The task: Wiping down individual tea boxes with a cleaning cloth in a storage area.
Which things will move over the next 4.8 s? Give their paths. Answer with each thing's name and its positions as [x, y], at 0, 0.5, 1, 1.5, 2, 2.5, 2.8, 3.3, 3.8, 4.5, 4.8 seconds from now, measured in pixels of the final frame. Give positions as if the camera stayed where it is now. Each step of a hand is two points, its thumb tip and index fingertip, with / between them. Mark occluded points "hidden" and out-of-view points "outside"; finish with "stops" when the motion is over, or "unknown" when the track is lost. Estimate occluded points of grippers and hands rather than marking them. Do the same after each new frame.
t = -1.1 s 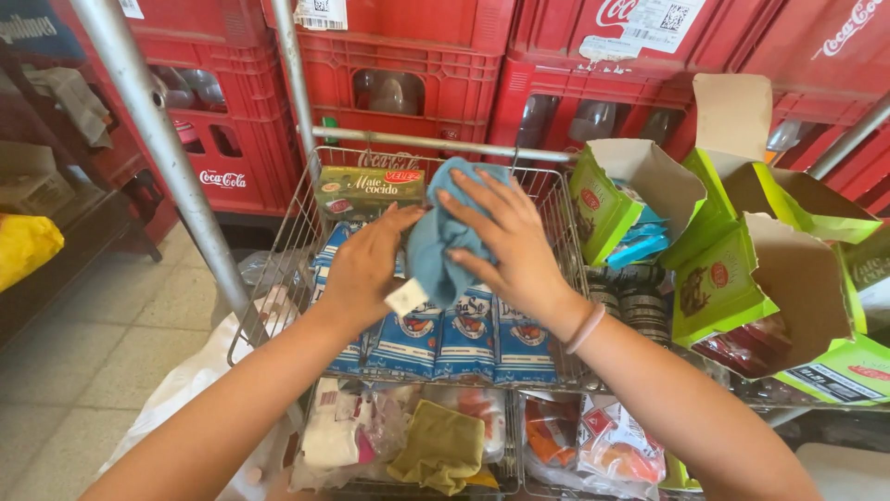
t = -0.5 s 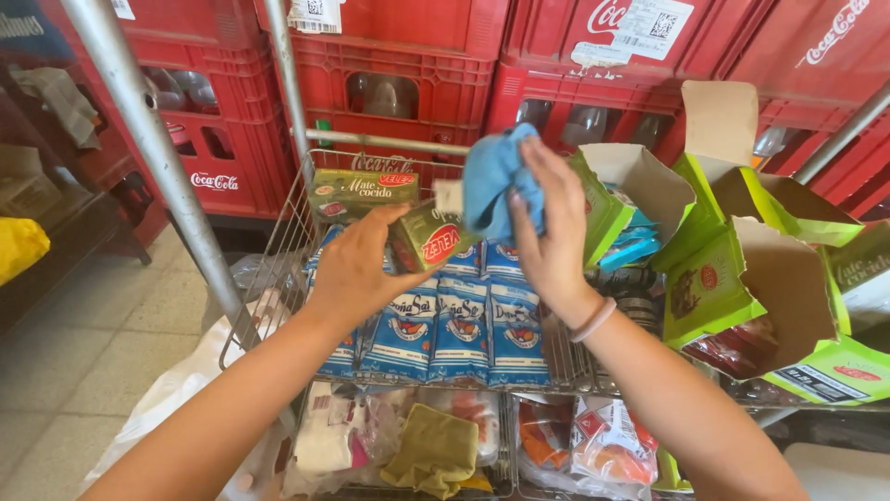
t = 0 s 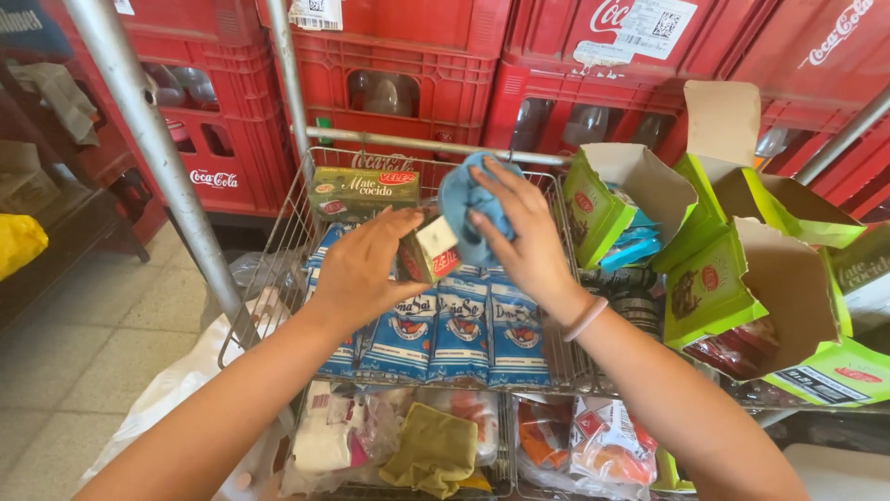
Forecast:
blue cleaning cloth: [473, 206] [488, 182] [484, 189] [436, 216] [525, 174] [520, 235] [510, 234] [537, 192] [415, 259] [510, 177] [464, 218]
green Mate Cocido tea box: [431, 248] [452, 241] [464, 236] [477, 217] [467, 224] [442, 196] [433, 204] [423, 188] [457, 231] [450, 212] [438, 195]
left hand: [435, 268]/[422, 219] [453, 257]/[464, 264] [442, 255]/[462, 271] [446, 259]/[460, 267] [446, 252]/[461, 254] [419, 230]/[368, 158] [395, 208]/[369, 165] [412, 229]/[362, 173] [404, 245]/[408, 215] [447, 241]/[406, 185] [446, 223]/[440, 172]
right hand: [474, 216]/[472, 171] [513, 189]/[517, 144] [492, 203]/[490, 176] [456, 250]/[439, 210] [526, 178]/[539, 166] [501, 234]/[502, 153] [482, 235]/[488, 160] [523, 179]/[530, 147] [417, 292]/[399, 266] [531, 167]/[530, 150] [471, 226]/[473, 175]

